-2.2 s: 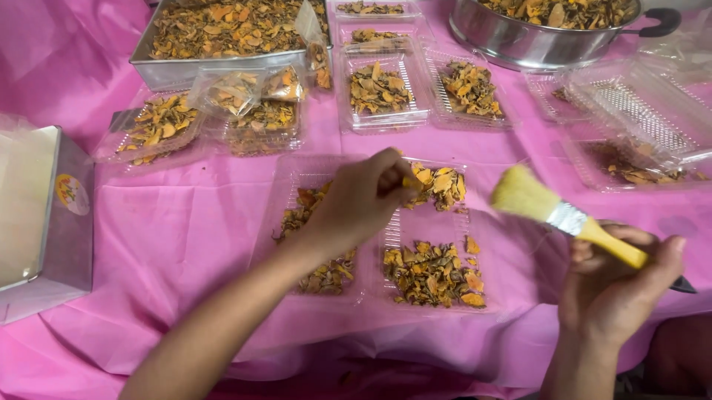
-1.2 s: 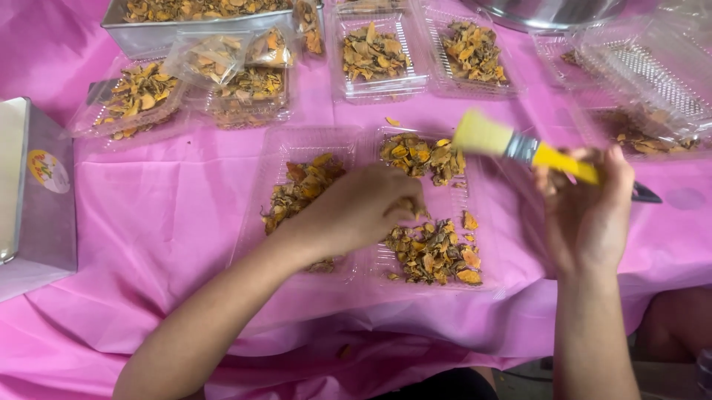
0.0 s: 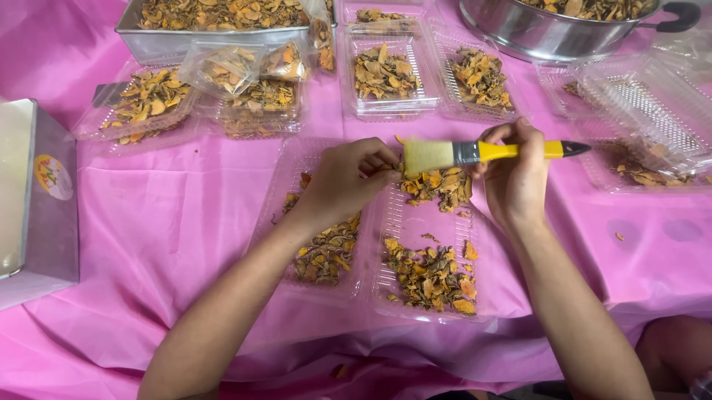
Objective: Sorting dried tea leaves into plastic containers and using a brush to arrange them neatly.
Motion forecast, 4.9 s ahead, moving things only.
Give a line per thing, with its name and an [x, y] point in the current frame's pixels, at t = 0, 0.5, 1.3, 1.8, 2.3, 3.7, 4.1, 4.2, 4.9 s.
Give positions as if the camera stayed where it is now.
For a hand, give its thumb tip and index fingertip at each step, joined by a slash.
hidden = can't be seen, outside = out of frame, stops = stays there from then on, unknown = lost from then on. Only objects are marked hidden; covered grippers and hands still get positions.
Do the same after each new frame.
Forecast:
yellow-handled paintbrush: [492, 152] [501, 160] [518, 132] [512, 138] [607, 125] [546, 153] [552, 158] [552, 158] [547, 162]
left hand: [391, 174]/[398, 164] [402, 183]/[408, 172] [419, 166]/[427, 166] [398, 261]/[411, 274] [392, 247]/[410, 248] outside outside [447, 316]/[458, 319] [423, 248]/[425, 248]
right hand: [522, 121]/[488, 144] [537, 118]/[498, 147] [563, 109]/[515, 119] [546, 112]/[510, 128] [668, 101]/[637, 115] [567, 113]/[533, 143] [578, 120]/[544, 148] [576, 120]/[542, 148] [565, 125]/[534, 151]

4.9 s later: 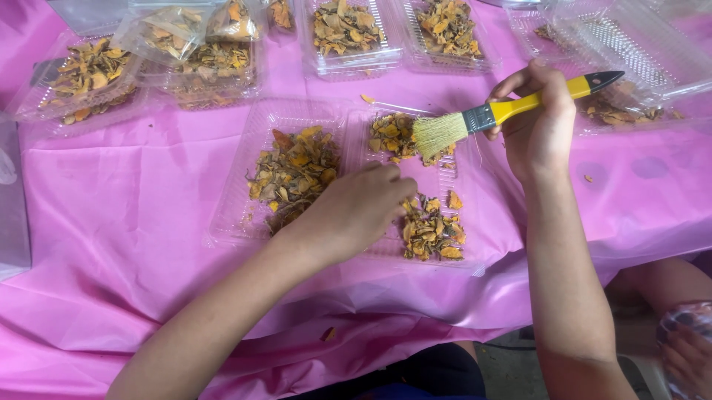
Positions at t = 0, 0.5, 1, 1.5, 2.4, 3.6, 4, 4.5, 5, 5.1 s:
yellow-handled paintbrush: [514, 109] [509, 111] [495, 54] [483, 56] [494, 43] [509, 45] [508, 46] [505, 70] [492, 72] [488, 86]
dried orange-brown leaf piece: hidden [400, 149] [376, 87] [388, 83] [396, 102] hidden hidden hidden hidden hidden
dried orange-brown leaf piece: hidden hidden hidden hidden hidden hidden hidden [400, 169] [382, 135] [379, 135]
left hand: [396, 210]/[398, 210] [399, 153]/[390, 170] [375, 89]/[377, 93] [383, 92]/[382, 76] [388, 109]/[389, 99] [359, 225]/[393, 232] [383, 236]/[395, 243] [401, 165]/[403, 164] [375, 128]/[384, 124] [375, 125]/[381, 122]
right hand: [531, 67]/[501, 99] [526, 67]/[498, 98] outside/[482, 43] outside/[468, 48] outside/[485, 36] [542, 0]/[503, 40] outside/[501, 43] [513, 17]/[492, 65] [502, 28]/[471, 70] [488, 44]/[470, 87]

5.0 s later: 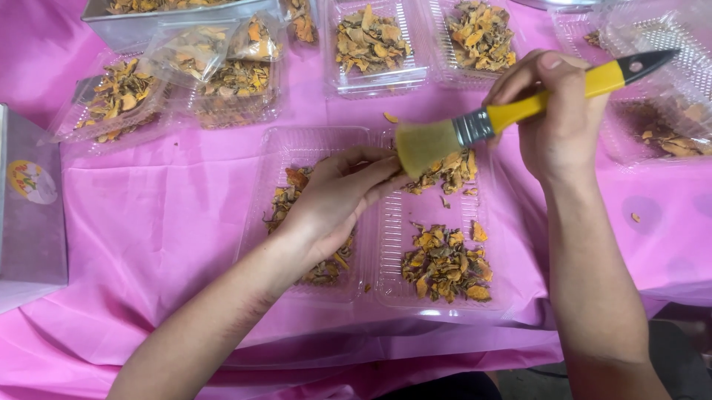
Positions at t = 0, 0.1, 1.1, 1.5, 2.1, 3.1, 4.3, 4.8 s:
yellow-handled paintbrush: [528, 107] [523, 122] [561, 84] [557, 84] [549, 96] [578, 205] hidden hidden
dried orange-brown leaf piece: hidden hidden hidden hidden [432, 212] [417, 197] [484, 147] hidden
left hand: [393, 164]/[404, 157] [394, 160]/[401, 155] [413, 166]/[425, 174] [427, 267]/[446, 272] [432, 228]/[429, 231] [412, 201]/[409, 207] [473, 166]/[482, 144] [446, 181]/[452, 190]
right hand: [543, 59]/[505, 102] [526, 75]/[503, 122] [601, 44]/[549, 76] [594, 43]/[546, 78] [574, 48]/[537, 89] [613, 154]/[543, 184] outside unknown

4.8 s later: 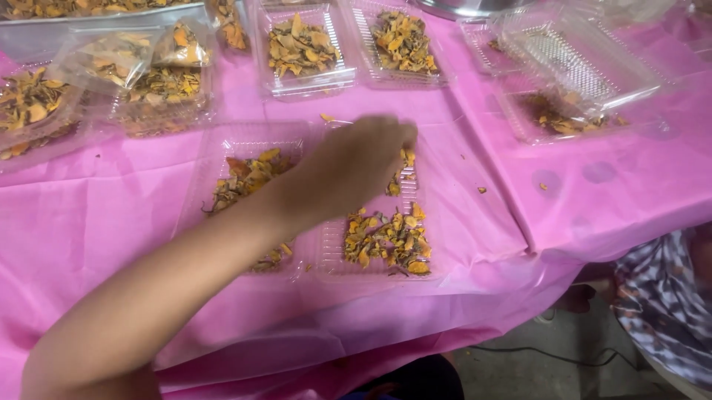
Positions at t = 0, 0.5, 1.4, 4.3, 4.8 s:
yellow-handled paintbrush: hidden [582, 366] [537, 232] hidden hidden
left hand: [379, 161]/[385, 168] [367, 294]/[366, 264] [409, 273]/[393, 221] unknown

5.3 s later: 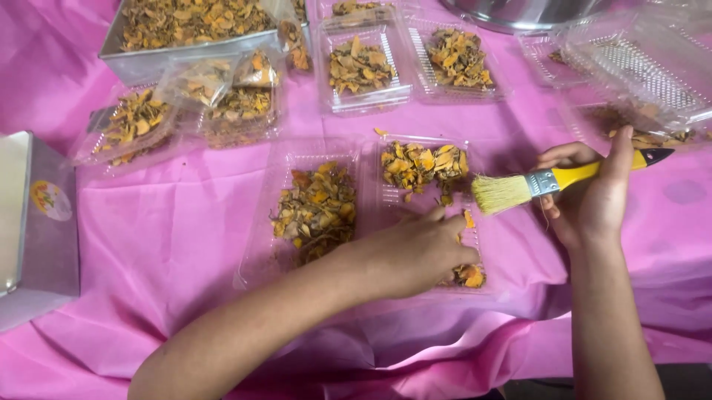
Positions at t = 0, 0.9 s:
yellow-handled paintbrush: [570, 177] [548, 178]
left hand: [447, 265]/[470, 270] [431, 230]/[443, 232]
right hand: [621, 132]/[542, 160] [568, 141]/[528, 165]

